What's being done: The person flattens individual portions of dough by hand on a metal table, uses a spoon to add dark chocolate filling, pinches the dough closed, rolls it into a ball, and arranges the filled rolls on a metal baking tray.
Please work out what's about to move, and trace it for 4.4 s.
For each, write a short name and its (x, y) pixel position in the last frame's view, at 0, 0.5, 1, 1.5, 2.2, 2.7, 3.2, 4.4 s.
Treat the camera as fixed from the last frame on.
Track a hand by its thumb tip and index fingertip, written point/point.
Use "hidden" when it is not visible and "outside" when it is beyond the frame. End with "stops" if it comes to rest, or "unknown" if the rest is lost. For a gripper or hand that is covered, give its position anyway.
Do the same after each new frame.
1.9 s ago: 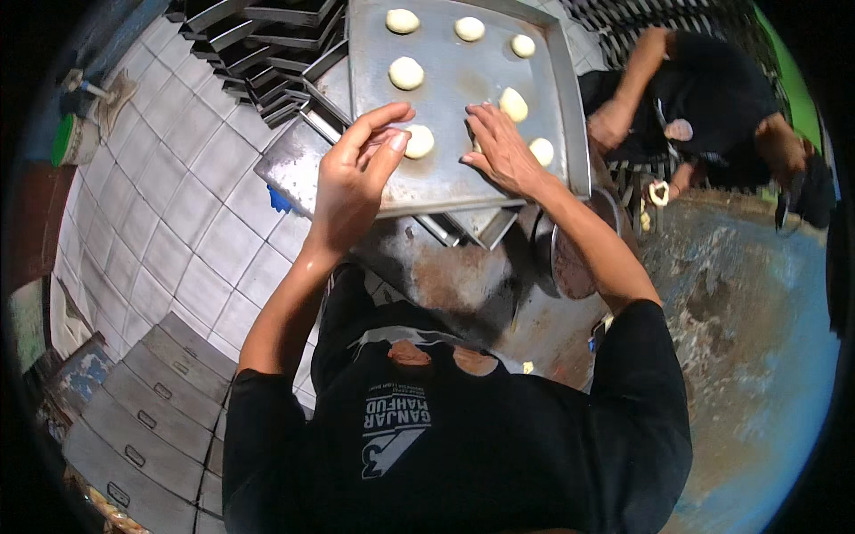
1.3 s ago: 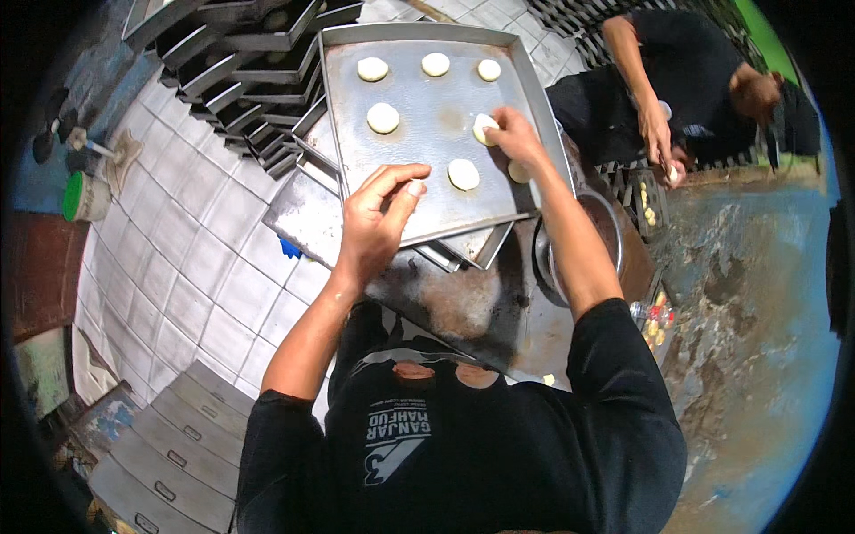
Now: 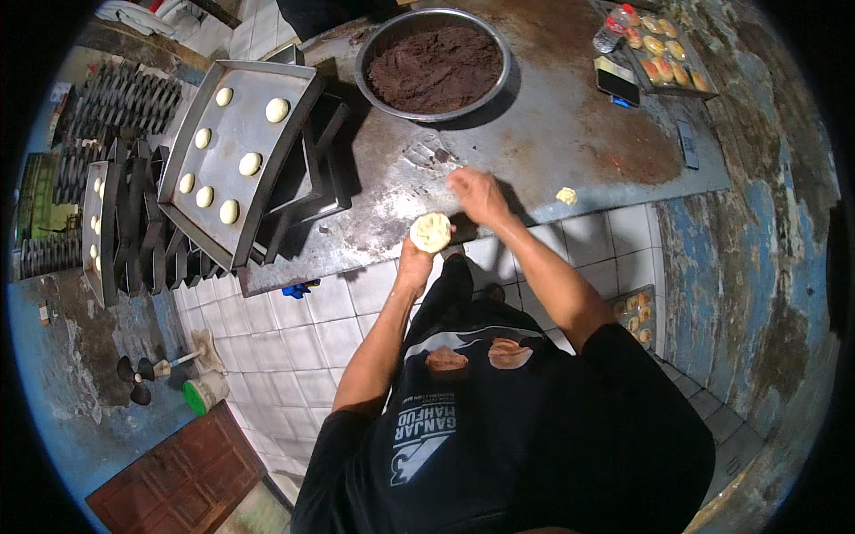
metal spoon: (438, 156) (424, 106) (405, 112) (454, 155) (458, 168) stops
pale dough ball: (430, 232) (368, 126) (369, 100) (413, 157) (509, 214) (514, 247) (496, 243) (291, 220)
left hand: (444, 234)/(444, 220) (397, 141)/(382, 125) (401, 112)/(376, 104) (431, 178)/(418, 146) (521, 199)/(502, 163) (510, 252)/(499, 251) (511, 239)/(501, 248) (259, 211)/(276, 187)
right hand: (449, 188)/(450, 183) (442, 116)/(439, 109) (415, 116)/(414, 112) (453, 157)/(456, 133) (515, 195)/(516, 176) (526, 235)/(521, 232) (561, 190)/(565, 181) (277, 200)/(271, 208)

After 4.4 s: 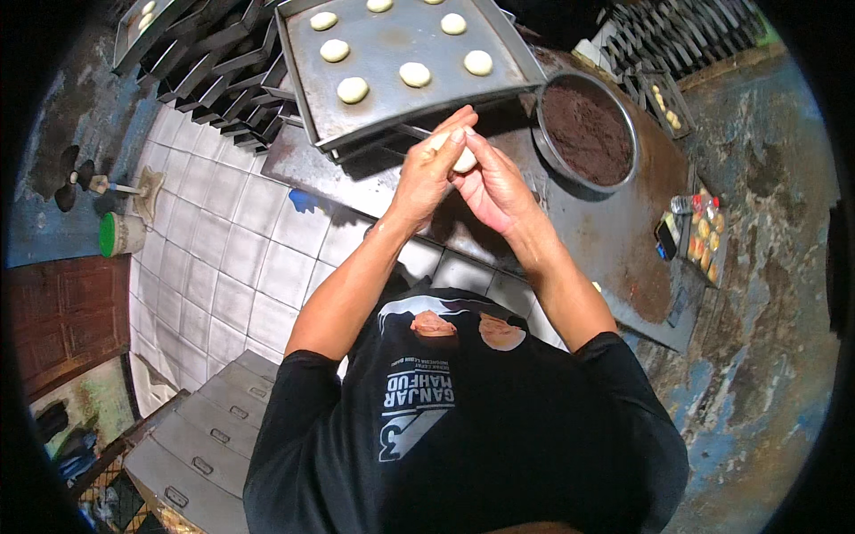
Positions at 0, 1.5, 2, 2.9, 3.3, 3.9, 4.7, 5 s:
metal spoon: (542, 213) (542, 213) (542, 213) (542, 213) (542, 213) (542, 213) (537, 197) (569, 162)
metal baking tray: (398, 53) (393, 29) outside outside stops
metal baking tray: hidden hidden (359, 43) (393, 53) stops
pale dough ball: (461, 158) outside outside outside outside hidden hidden hidden
pale dough ball: hidden hidden (418, 68) (418, 68) (424, 82) (515, 274) (521, 184) (527, 149)
left hand: (458, 126)/(474, 119) (318, 128)/(317, 119) (181, 68)/(183, 58) (230, 9)/(231, 8) (370, 83)/(376, 75) (530, 244)/(528, 250) (530, 204)/(531, 177) (534, 163)/(535, 145)
right hand: (470, 132)/(448, 130) (480, 107)/(450, 101) (465, 139)/(430, 118) (422, 76)/(417, 89) (429, 89)/(436, 91) (520, 275)/(518, 265) (539, 214)/(538, 216) (574, 169)/(578, 173)

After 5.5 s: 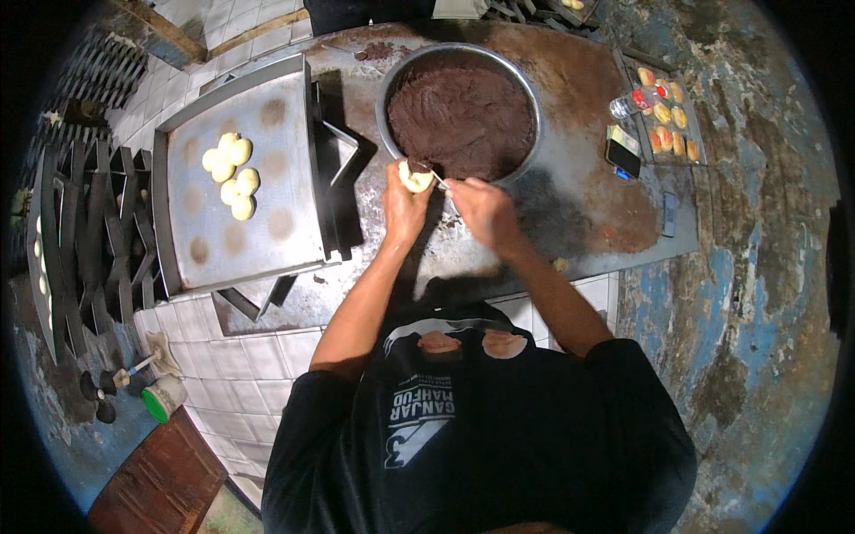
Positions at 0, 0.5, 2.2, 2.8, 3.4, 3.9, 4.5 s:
metal spoon: (436, 176) (465, 229) (460, 235) (460, 235) hidden hidden hidden
pale dough ball: (415, 176) (433, 237) (461, 380) (413, 356) (223, 272) (209, 260) (196, 248)
left hand: (428, 179)/(408, 163) (448, 253)/(437, 222) (438, 369)/(463, 318) (382, 352)/(411, 314) (192, 322)/(178, 309) (188, 335)/(185, 323) (214, 303)/(213, 284)
right hand: (451, 199)/(447, 185) (470, 242)/(476, 218) (458, 400)/(468, 384) (382, 375)/(391, 355) (210, 263)/(214, 253) (200, 254)/(193, 236) (268, 165)/(276, 154)

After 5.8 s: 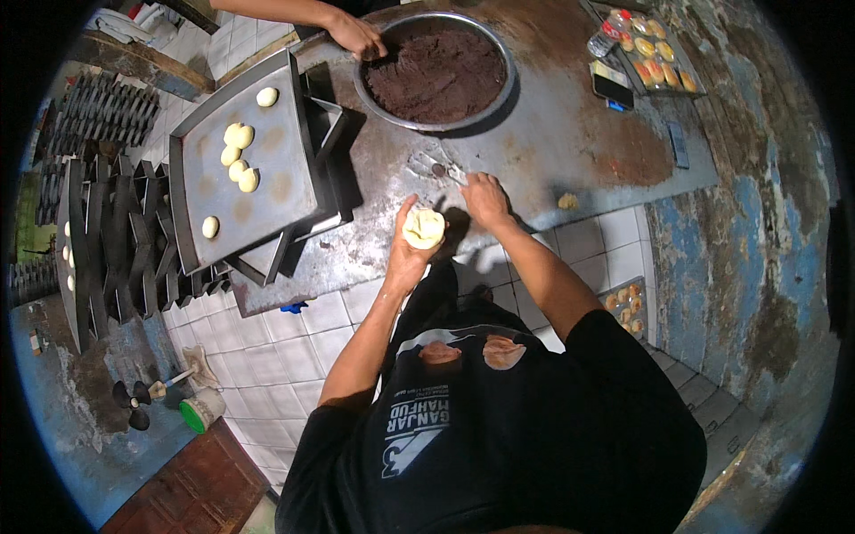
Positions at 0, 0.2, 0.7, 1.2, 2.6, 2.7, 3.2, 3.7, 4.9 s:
metal spoon: (452, 176) (434, 168) (421, 121) (419, 154) (438, 188) stops
pale dough ball: (423, 228) (388, 181) (376, 143) (398, 143) (488, 257) (481, 260) (432, 264) (310, 242) (274, 188)
pale dough ball: (248, 180) (248, 180) (248, 180) (248, 180) (248, 180) (248, 180) (248, 180) (248, 180) (282, 239)
left hand: (445, 237)/(421, 200) (416, 189)/(390, 163) (390, 141)/(375, 126) (392, 150)/(384, 129) (512, 259)/(498, 259) (507, 258)/(501, 260) (459, 260)/(435, 225) (267, 241)/(281, 217) (255, 261)/(262, 249)
right hand: (462, 188)/(466, 183) (447, 176)/(452, 175) (431, 119)/(433, 122) (437, 167)/(432, 157) (539, 226)/(532, 218) (558, 201)/(556, 193) (433, 252)/(409, 229) (280, 233)/(281, 239) (277, 247)/(282, 233)

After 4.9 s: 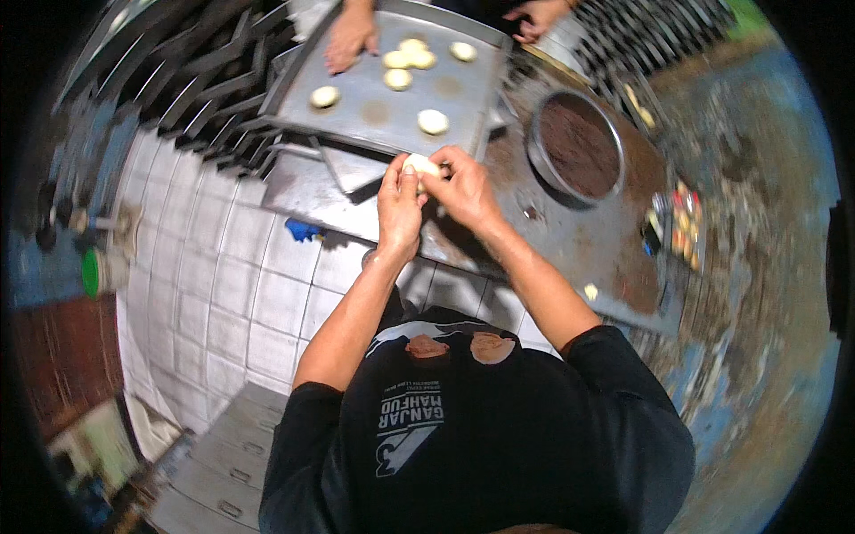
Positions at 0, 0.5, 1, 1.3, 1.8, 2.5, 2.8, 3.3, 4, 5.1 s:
metal spoon: (532, 219) (532, 219) (525, 221) (504, 229) (514, 219) (530, 205) (517, 207) stops
pale dough ball: (422, 168) (555, 274) (492, 264) (523, 205) (521, 160) (509, 171) (544, 229) (592, 264) (592, 292) (591, 295)
left hand: (404, 165)/(409, 160) (565, 256)/(559, 269) (503, 273)/(506, 262) (541, 224)/(536, 197) (537, 173)/(528, 147) (519, 181)/(518, 166) (556, 250)/(556, 221) (615, 273)/(609, 267) (612, 300)/(607, 278) (607, 292)/(603, 272)
right hand: (428, 171)/(436, 163) (557, 284)/(557, 271) (517, 251)/(518, 244) (514, 242)/(517, 236) (561, 175)/(561, 178) (554, 225)/(556, 214) (563, 229)/(565, 217) (602, 276)/(617, 264) (609, 292)/(614, 272) (588, 300)/(585, 287)

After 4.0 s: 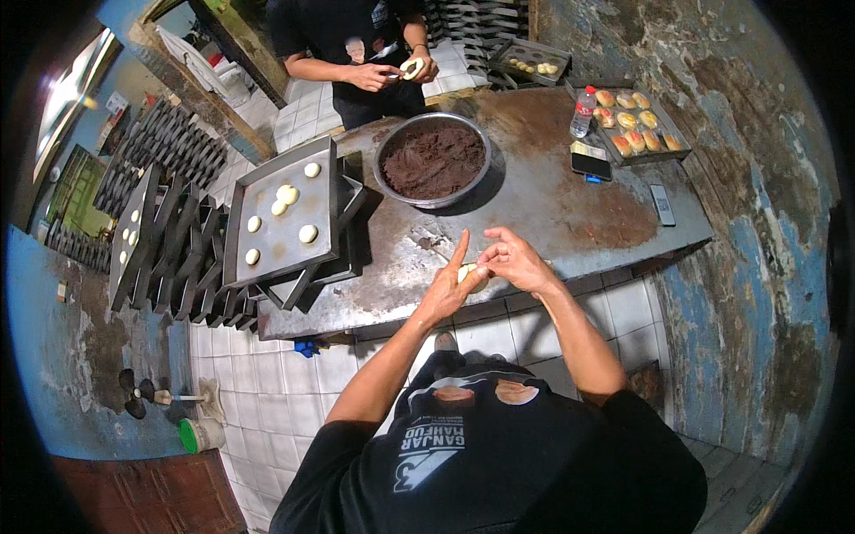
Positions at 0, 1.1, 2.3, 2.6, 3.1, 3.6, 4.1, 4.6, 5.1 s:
metal spoon: (436, 250) (436, 250) (436, 250) (436, 250) (436, 250) (436, 250) (438, 252) (426, 211) (421, 207)
pale dough ball: (466, 274) (447, 279) (299, 251) (279, 248) stops
pale dough ball: (290, 195) (290, 195) (290, 195) (293, 198) (294, 241) (402, 289) (408, 313) (379, 223) (372, 195)
left hand: (484, 268)/(479, 251) (429, 268)/(447, 251) (245, 299)/(242, 289) (244, 285)/(242, 275) (290, 253)/(295, 247) (392, 263)/(404, 273) (422, 323)/(419, 300) (399, 231)/(391, 222) (390, 199)/(379, 194)
right hand: (486, 261)/(483, 239) (441, 285)/(445, 276) (281, 258)/(279, 244) (300, 191)/(311, 192) (303, 244)/(309, 236) (410, 289)/(412, 277) (436, 275)/(435, 272) (423, 207)/(422, 206) (407, 193)/(409, 197)

